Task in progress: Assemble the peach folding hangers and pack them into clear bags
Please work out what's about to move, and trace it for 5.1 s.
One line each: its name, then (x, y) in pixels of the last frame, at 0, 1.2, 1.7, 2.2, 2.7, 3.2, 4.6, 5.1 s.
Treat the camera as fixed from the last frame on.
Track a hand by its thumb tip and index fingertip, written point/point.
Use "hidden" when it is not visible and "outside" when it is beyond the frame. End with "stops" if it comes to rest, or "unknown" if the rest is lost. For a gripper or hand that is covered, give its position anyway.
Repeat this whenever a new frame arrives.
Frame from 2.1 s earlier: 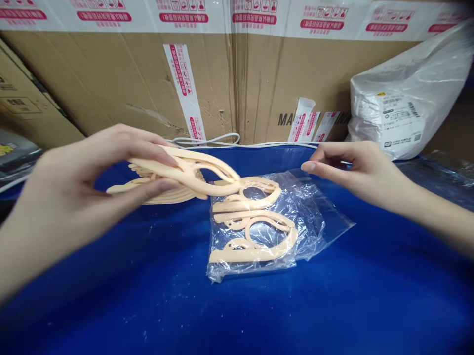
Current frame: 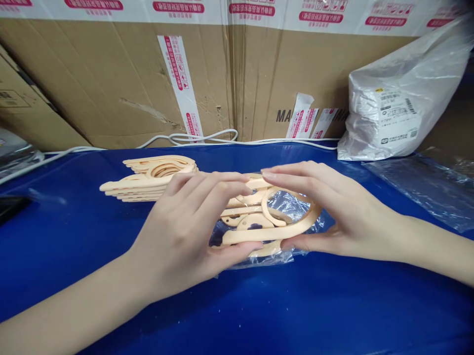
clear plastic bag with peach hangers: (276, 225) (269, 218) (269, 218) stops
peach folding hanger: (268, 208) hidden (289, 220) (262, 228) (252, 232) (248, 233) (247, 233) (253, 234)
left hand: (261, 237)/(251, 193) (245, 264)/(246, 194) (244, 263)/(245, 195) (249, 260)/(247, 196) (248, 263)/(246, 197) (192, 241)/(233, 191) (205, 210)/(233, 191) (195, 204)/(222, 181)

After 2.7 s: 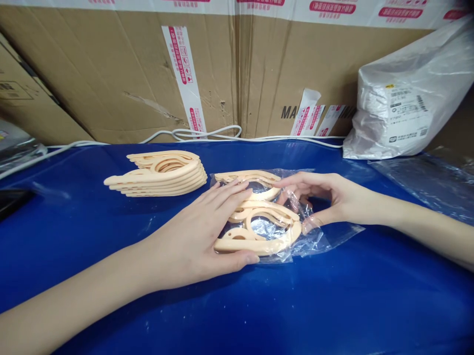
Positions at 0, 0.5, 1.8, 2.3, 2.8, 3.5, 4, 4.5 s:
left hand: (258, 260)/(255, 193) (201, 236)/(244, 186) (213, 206)/(241, 187) (203, 200)/(231, 177) (211, 204)/(203, 212) (216, 204)/(213, 209) (217, 202)/(213, 210) (214, 195)/(209, 208)
right hand: (303, 232)/(272, 187) (303, 232)/(271, 185) (300, 229)/(272, 186) (305, 237)/(273, 192) (297, 197)/(278, 169) (297, 199)/(279, 168) (298, 208)/(277, 171) (302, 203)/(280, 168)

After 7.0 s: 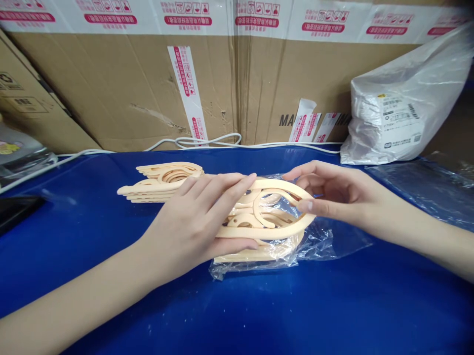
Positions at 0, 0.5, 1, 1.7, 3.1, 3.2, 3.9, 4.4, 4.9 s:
clear plastic bag with peach hangers: (285, 235) (285, 235) (275, 223) (275, 224) (276, 223) (276, 222) (296, 222) (260, 215) (257, 210)
peach folding hanger: (258, 247) (258, 247) (258, 247) (258, 247) (258, 247) (258, 247) (275, 239) hidden hidden
peach folding hanger: (265, 209) (290, 209) (346, 187) (280, 205) (253, 204) (252, 203) (260, 202) (250, 201) (241, 200)
left hand: (259, 243)/(252, 178) (270, 248)/(257, 170) (249, 239)/(246, 187) (248, 235)/(248, 190) (249, 228)/(257, 193) (254, 235)/(263, 197) (296, 227)/(300, 203) (303, 219)/(304, 222) (296, 261)/(280, 246)
right hand: (296, 210)/(283, 185) (300, 235)/(280, 174) (342, 164)/(326, 147) (318, 221)/(283, 170) (295, 203)/(282, 169) (301, 192)/(291, 161) (286, 166)/(276, 148) (269, 192)/(253, 165) (261, 195)/(243, 180)

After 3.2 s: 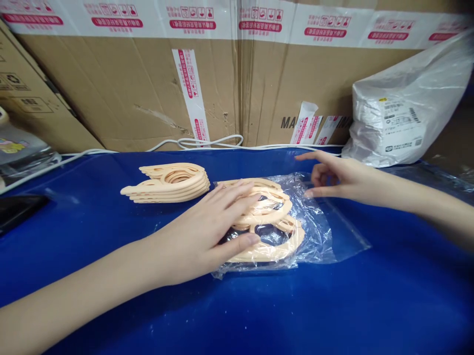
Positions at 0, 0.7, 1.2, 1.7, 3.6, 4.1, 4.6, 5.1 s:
clear plastic bag with peach hangers: (278, 224) (299, 224) (264, 216) (261, 212) (256, 165) stops
peach folding hanger: (261, 241) (279, 241) hidden hidden (247, 172) stops
peach folding hanger: (256, 205) (263, 204) (254, 203) (245, 202) (246, 160) stops
clear plastic bag: (433, 183) (433, 183) (433, 183) (433, 183) (396, 244) (329, 245) (301, 247) (294, 242)
left hand: (257, 236)/(266, 199) (299, 229)/(303, 205) (306, 221)/(306, 224) (299, 263)/(283, 247) (286, 247)/(286, 225) (257, 225)/(257, 213) (245, 233)/(241, 203) (244, 268)/(233, 199)
right hand: (303, 194)/(294, 163) (289, 169)/(279, 150) (272, 194)/(256, 167) (264, 196)/(246, 182) (314, 243)/(306, 226) (286, 224)/(276, 199) (295, 239)/(281, 217) (320, 201)/(316, 198)

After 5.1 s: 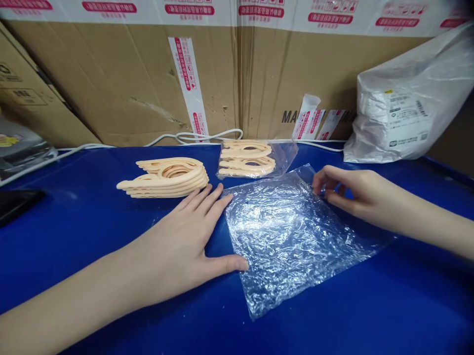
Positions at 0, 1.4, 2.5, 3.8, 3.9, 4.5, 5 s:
clear plastic bag: (296, 237) (279, 234) (278, 240) (277, 249) (276, 250) (279, 252) (274, 251)
left hand: (242, 263)/(231, 194) (211, 282)/(226, 205) (204, 289)/(223, 196) (210, 262)/(221, 175) (215, 254)/(222, 176) (216, 261)/(224, 183) (210, 259)/(220, 180)
right hand: (322, 196)/(318, 192) (311, 210)/(338, 205) (315, 260)/(280, 194) (323, 275)/(280, 200) (324, 279)/(280, 202) (264, 258)/(231, 209) (299, 247)/(264, 206)

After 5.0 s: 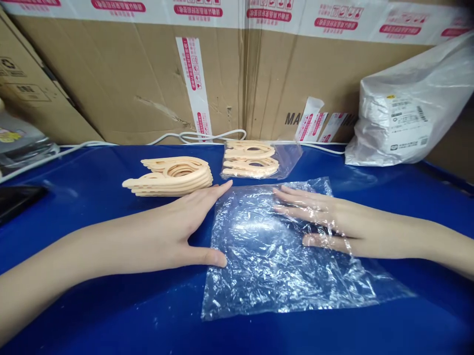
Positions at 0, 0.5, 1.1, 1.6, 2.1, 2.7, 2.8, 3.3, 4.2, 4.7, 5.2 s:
peach folding hanger: (170, 172) (170, 172) (174, 171) (241, 179) (281, 211) (287, 225) (289, 226) (360, 181) (306, 204) (286, 205) (264, 203)
clear plastic bag: (289, 249) (285, 243) (287, 240) (287, 240) (287, 240) (287, 240) (287, 240) (287, 240) (285, 242) (288, 243) (289, 244)
left hand: (222, 257)/(230, 180) (212, 211)/(220, 153) (178, 177)/(177, 145) (239, 208)/(238, 155) (281, 254)/(273, 177) (292, 264)/(274, 190) (295, 268)/(277, 192) (237, 209)/(249, 191) (252, 229)/(251, 196) (274, 285)/(286, 246) (276, 291)/(286, 248)
right hand: (308, 246)/(274, 207) (333, 249)/(297, 201) (333, 200)/(312, 190) (327, 178)/(308, 173) (314, 206)/(296, 185) (306, 267)/(289, 193) (307, 264)/(288, 196) (367, 189)/(343, 157) (317, 226)/(297, 183) (318, 218)/(297, 180) (299, 210)/(290, 179)

